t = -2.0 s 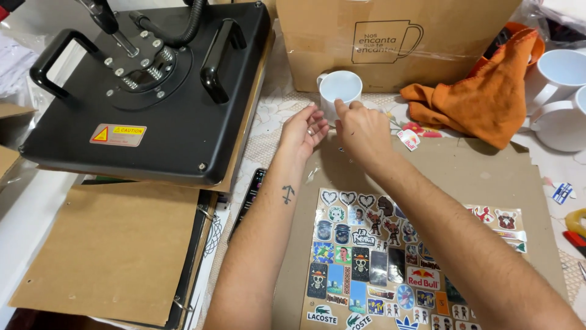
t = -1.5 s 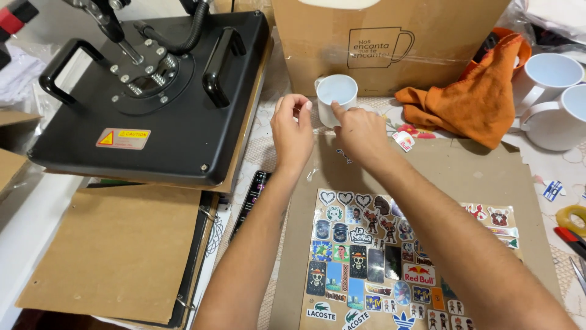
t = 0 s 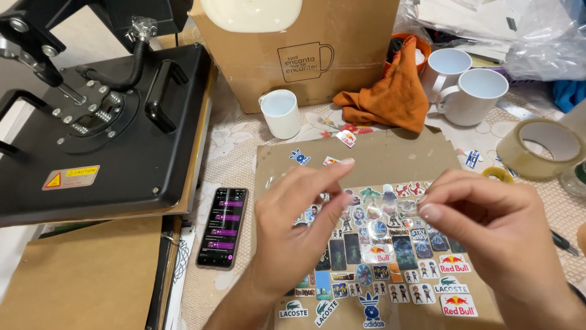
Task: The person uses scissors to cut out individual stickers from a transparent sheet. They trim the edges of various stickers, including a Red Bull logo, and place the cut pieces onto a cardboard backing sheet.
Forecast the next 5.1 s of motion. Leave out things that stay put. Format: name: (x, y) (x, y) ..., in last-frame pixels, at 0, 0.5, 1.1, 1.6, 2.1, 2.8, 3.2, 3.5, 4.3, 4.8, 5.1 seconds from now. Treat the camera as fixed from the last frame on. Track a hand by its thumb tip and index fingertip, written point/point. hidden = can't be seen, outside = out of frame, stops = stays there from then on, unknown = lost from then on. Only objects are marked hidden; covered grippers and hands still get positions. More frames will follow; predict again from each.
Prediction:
strip of clear tape: (401, 210) (394, 222) (402, 222) (395, 218) (386, 211) (391, 220) (386, 223) (384, 218) (385, 213) (400, 223) (392, 218)
left hand: (352, 196)/(349, 166) (363, 234)/(377, 241) (366, 229)/(375, 227) (372, 214)/(367, 191) (366, 209)/(369, 204) (365, 215)/(371, 210) (362, 213)/(369, 212) (365, 214)/(368, 204) (357, 217)/(371, 220) (375, 208)/(381, 200) (362, 218)/(372, 212)
right hand: (421, 211)/(425, 220) (426, 216)/(417, 222) (427, 219)/(420, 220) (411, 235)/(421, 212) (409, 216)/(412, 203) (431, 235)/(418, 232) (440, 257)/(405, 237) (446, 248)/(411, 230) (412, 227)/(423, 218) (408, 228)/(418, 221) (412, 227)/(417, 211)

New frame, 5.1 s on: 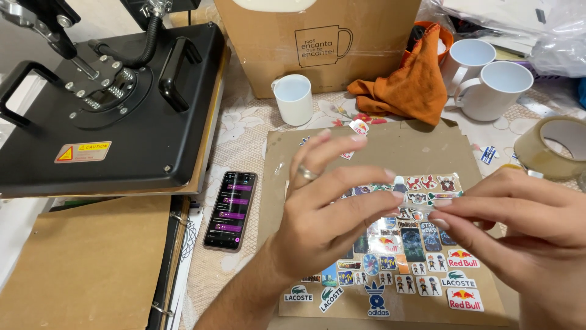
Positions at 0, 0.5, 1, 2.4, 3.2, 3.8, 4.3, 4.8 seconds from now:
black-handled scissors: hidden hidden outside (444, 312) (425, 298) (421, 282) (529, 261) (519, 258)
strip of clear tape: (417, 208) (415, 198) (404, 204) (425, 264) (406, 260) (405, 248) hidden hidden
left hand: (388, 205)/(399, 200) (385, 194)/(393, 190) (410, 209)/(412, 187) (398, 259)/(407, 252) (394, 252)/(400, 249) (399, 245)/(399, 231) (327, 253)/(326, 229) (311, 301)/(297, 269)
right hand: (434, 219)/(442, 203) (426, 215)/(436, 180) (424, 213)/(426, 205) outside/(425, 314) (400, 317)/(409, 300) (436, 284)/(426, 275) (522, 287)/(535, 259) (371, 313)/(368, 278)

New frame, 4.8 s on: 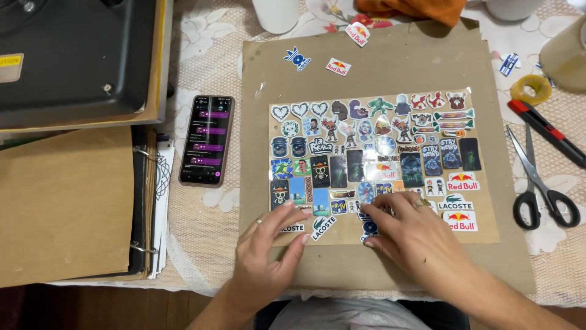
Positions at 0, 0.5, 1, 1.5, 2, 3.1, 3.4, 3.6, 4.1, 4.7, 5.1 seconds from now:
Lacoste sticker: (323, 227) (323, 227) (317, 229) (332, 251) (363, 263) (404, 225) (328, 229) (323, 226) stops
left hand: (306, 234)/(289, 203) (298, 235)/(282, 204) (281, 236)/(269, 204) (310, 236)/(295, 242) (341, 291)/(338, 277) (299, 242)/(289, 220) (305, 267)/(285, 235) (312, 282)/(295, 233) (315, 288)/(299, 232) (325, 297)/(315, 234) (280, 253)/(294, 195)
right hand: (367, 240)/(366, 206) (373, 242)/(372, 212) (324, 237)/(313, 223) (365, 257)/(350, 255) (389, 266)/(378, 266) (414, 216)/(408, 203) (331, 219)/(328, 204) (328, 217)/(326, 200) (324, 220)/(324, 199) (329, 220)/(325, 201) (323, 217)/(313, 197)

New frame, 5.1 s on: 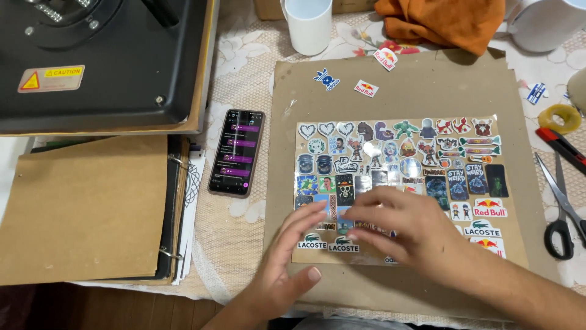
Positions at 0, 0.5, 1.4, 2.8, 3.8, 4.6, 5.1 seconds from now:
black-handled scissors: (562, 204) (562, 204) (562, 204) (503, 274) (473, 244) (556, 216) (551, 186)
left hand: (317, 270)/(327, 214) (371, 276)/(383, 220) (424, 245)/(421, 233) (475, 237)/(478, 226) (460, 225)/(459, 209) (303, 155)/(278, 127) (290, 161)/(257, 136)
right hand: (353, 237)/(344, 217) (395, 236)/(396, 213) (468, 252)/(457, 227) (451, 300)/(468, 274) (464, 239)/(463, 233) (537, 196)/(523, 182) (318, 87)/(325, 62)

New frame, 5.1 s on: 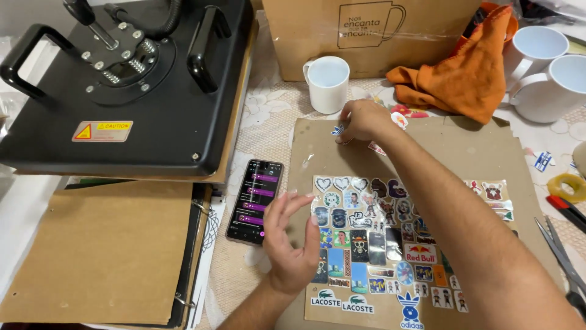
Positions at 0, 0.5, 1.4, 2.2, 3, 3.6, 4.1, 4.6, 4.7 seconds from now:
blue Adidas sticker: (340, 131) (359, 135) outside (401, 282) (378, 288) hidden hidden (384, 302) (386, 306)
left hand: (313, 217)/(285, 194) (336, 227)/(293, 201) outside (321, 297)/(294, 263) (320, 293)/(302, 250) (334, 312)/(334, 256) (334, 297)/(324, 248) (363, 310)/(361, 252) (364, 313)/(362, 254)
right hand: (337, 142)/(343, 120) (363, 133)/(368, 132) outside (411, 286)/(410, 283) (384, 293)/(381, 288) (376, 326)/(369, 297) (440, 289)/(435, 283) (392, 302)/(389, 298) (392, 302)/(393, 306)

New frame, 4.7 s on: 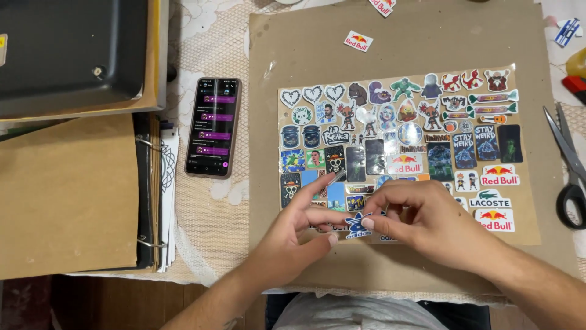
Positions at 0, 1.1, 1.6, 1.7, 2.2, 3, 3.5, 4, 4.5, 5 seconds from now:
black-handled scissors: (571, 167) (571, 167) (571, 167) (571, 167) (576, 175) (581, 157) (568, 89) (582, 96) outside outside
blue Adidas sticker: (358, 225) (367, 228) (366, 223) (367, 225) (371, 228) (371, 228) (371, 228) (371, 228) (371, 228) hidden
Red Bull sticker with rounded top: (383, 6) (383, 6) (383, 6) (383, 6) (383, 6) (383, 6) outside outside (498, 144) (466, 102)
left hand: (332, 236)/(331, 174) (359, 278)/(361, 228) (370, 288)/(369, 238) (372, 294)/(370, 235) (359, 235)/(372, 203) (346, 106)/(350, 82) (376, 4)/outside outside (540, 144)/(486, 35) (543, 113)/outside
right hand: (365, 220)/(367, 225) (372, 221)/(375, 232) (443, 206)/(464, 200) (461, 213)/(477, 212) (573, 204)/(584, 176) (522, 177)/(542, 149) (502, 117)/(514, 108) (510, 120)/(521, 109) (526, 154)/(561, 148) (497, 153)/(551, 144)

